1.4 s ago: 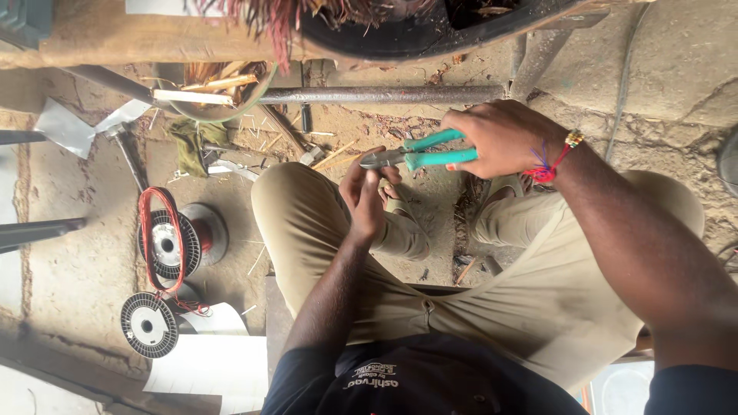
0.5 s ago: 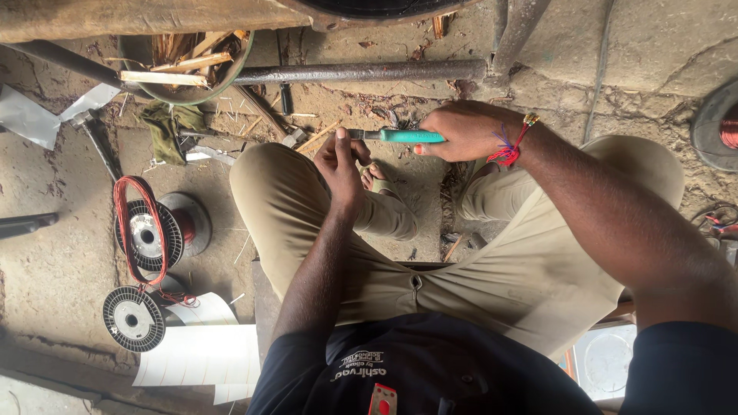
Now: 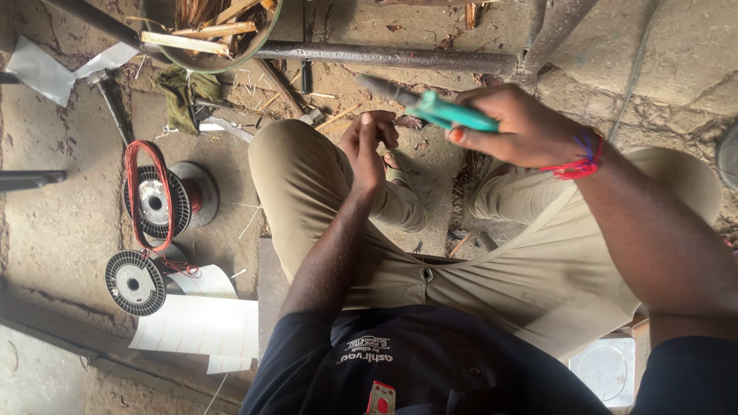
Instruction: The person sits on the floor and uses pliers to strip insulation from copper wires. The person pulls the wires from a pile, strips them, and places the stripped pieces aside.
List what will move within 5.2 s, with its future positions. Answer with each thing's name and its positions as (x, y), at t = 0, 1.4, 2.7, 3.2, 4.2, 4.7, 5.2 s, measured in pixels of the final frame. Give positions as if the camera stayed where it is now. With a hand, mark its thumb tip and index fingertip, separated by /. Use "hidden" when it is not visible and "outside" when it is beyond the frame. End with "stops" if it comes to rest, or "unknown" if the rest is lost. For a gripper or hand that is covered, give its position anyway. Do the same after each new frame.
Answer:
green-handled cutting pliers: (429, 107) (488, 35) hidden (524, 33) (527, 10) (548, 13) (555, 13)
left hand: (365, 119)/(389, 122) (397, 114)/(414, 121) (545, 113)/(544, 114) (428, 132)/(425, 127) (442, 105)/(451, 112) stops
right hand: (455, 142)/(454, 136) (531, 60)/(524, 26) (526, 15)/outside (540, 62)/(559, 17) (533, 31)/(539, 5) (535, 26)/(543, 1) (545, 30)/(557, 8)

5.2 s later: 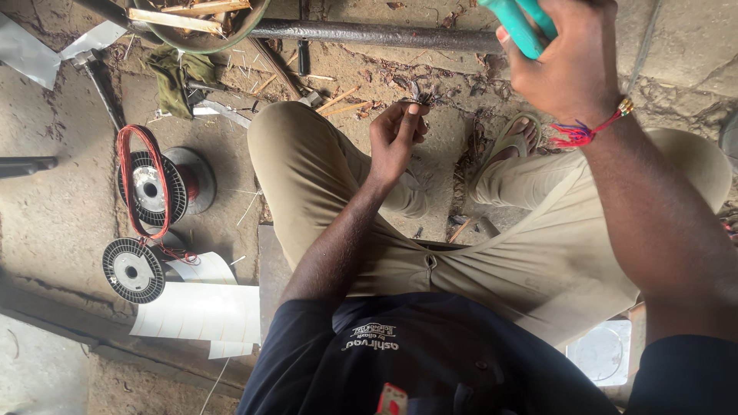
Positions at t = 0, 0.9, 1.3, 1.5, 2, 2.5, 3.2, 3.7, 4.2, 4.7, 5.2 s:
green-handled cutting pliers: (513, 17) (497, 15) (509, 20) (508, 20) (507, 21) (508, 20) (506, 15) (501, 13) (497, 26) (438, 75) (449, 75)
left hand: (415, 107)/(426, 112) (416, 109)/(426, 115) (419, 111)/(429, 116) (420, 111)/(429, 117) (419, 111)/(429, 117) (420, 111)/(429, 116) (420, 111)/(430, 117) (421, 110)/(430, 116) (415, 105)/(424, 107) (356, 89)/(368, 79) (378, 96)/(379, 83)
right hand: (505, 35)/(514, 13) (486, 53)/(511, 45) (501, 49)/(488, 54) (500, 49)/(486, 52) (497, 47)/(484, 52) (495, 45)/(486, 53) (487, 46)/(494, 59) (491, 42)/(511, 48) (492, 47)/(501, 48) (481, 83)/(477, 75) (503, 81)/(488, 72)

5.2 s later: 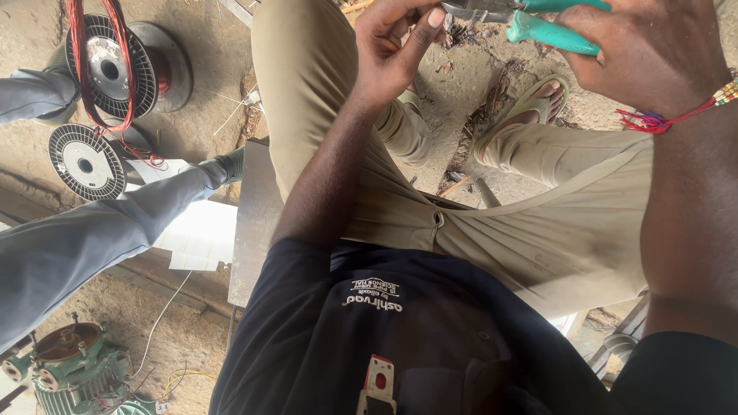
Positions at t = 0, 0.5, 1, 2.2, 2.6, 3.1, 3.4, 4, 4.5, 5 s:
green-handled cutting pliers: (525, 18) (523, 18) (525, 23) outside outside outside outside outside outside (499, 27)
left hand: (435, 19)/(442, 2) (437, 16)/(442, 3) (434, 21)/(445, 5) outside outside outside outside outside outside (441, 8)/outside
right hand: (584, 44)/(573, 28) (580, 44)/(578, 30) (576, 35)/(583, 21) (537, 4)/outside outside outside (569, 7)/outside outside (559, 20)/outside (525, 67)/outside

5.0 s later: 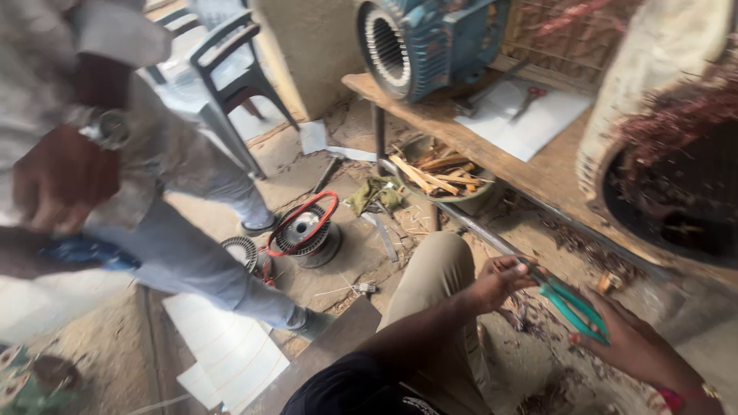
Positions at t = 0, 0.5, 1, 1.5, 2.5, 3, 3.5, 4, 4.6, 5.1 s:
green-handled cutting pliers: (558, 297) (540, 292) (543, 291) (535, 308) (570, 295) (572, 280) (561, 283) (548, 297) (552, 289) (557, 278)
left hand: (522, 266)/(534, 262) (510, 266)/(520, 261) (503, 261)/(513, 259) (517, 271)/(528, 272) (542, 262)/(551, 263) (544, 248)/(558, 248) (542, 247)/(554, 258) (523, 253)/(532, 260) (499, 247)/(503, 233) (530, 272)/(535, 258)
right hand: (573, 334)/(586, 289) (551, 338)/(567, 289) (699, 365)/(673, 282) (543, 349)/(552, 304) (581, 325)/(593, 291) (581, 324)/(595, 279) (579, 305)/(591, 301) (562, 313)/(571, 303) (564, 306)/(568, 296) (570, 301)/(574, 293)

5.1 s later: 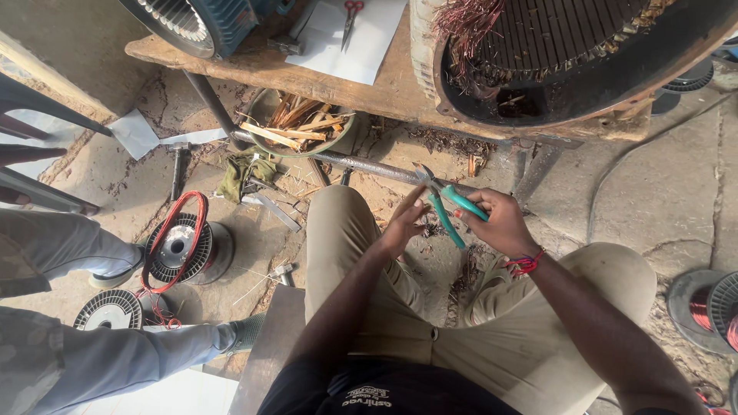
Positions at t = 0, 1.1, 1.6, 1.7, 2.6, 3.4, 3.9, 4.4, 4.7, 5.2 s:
green-handled cutting pliers: (444, 198) (428, 204) (419, 186) (417, 187) (407, 196) (399, 190) (393, 188) (397, 189) stops
left hand: (421, 203)/(421, 185) (431, 204)/(435, 207) (413, 195)/(419, 208) (412, 195)/(418, 208) (407, 196)/(411, 203) (406, 190)/(408, 198) (404, 189)/(405, 189) (405, 190)/(407, 189) (407, 191)/(410, 188) (411, 192)/(415, 193)
right hand: (461, 214)/(461, 205) (441, 238)/(449, 223) (457, 220)/(462, 217) (455, 223)/(459, 220) (438, 258)/(437, 229) (442, 260)/(436, 231) (446, 260)/(440, 233) stops

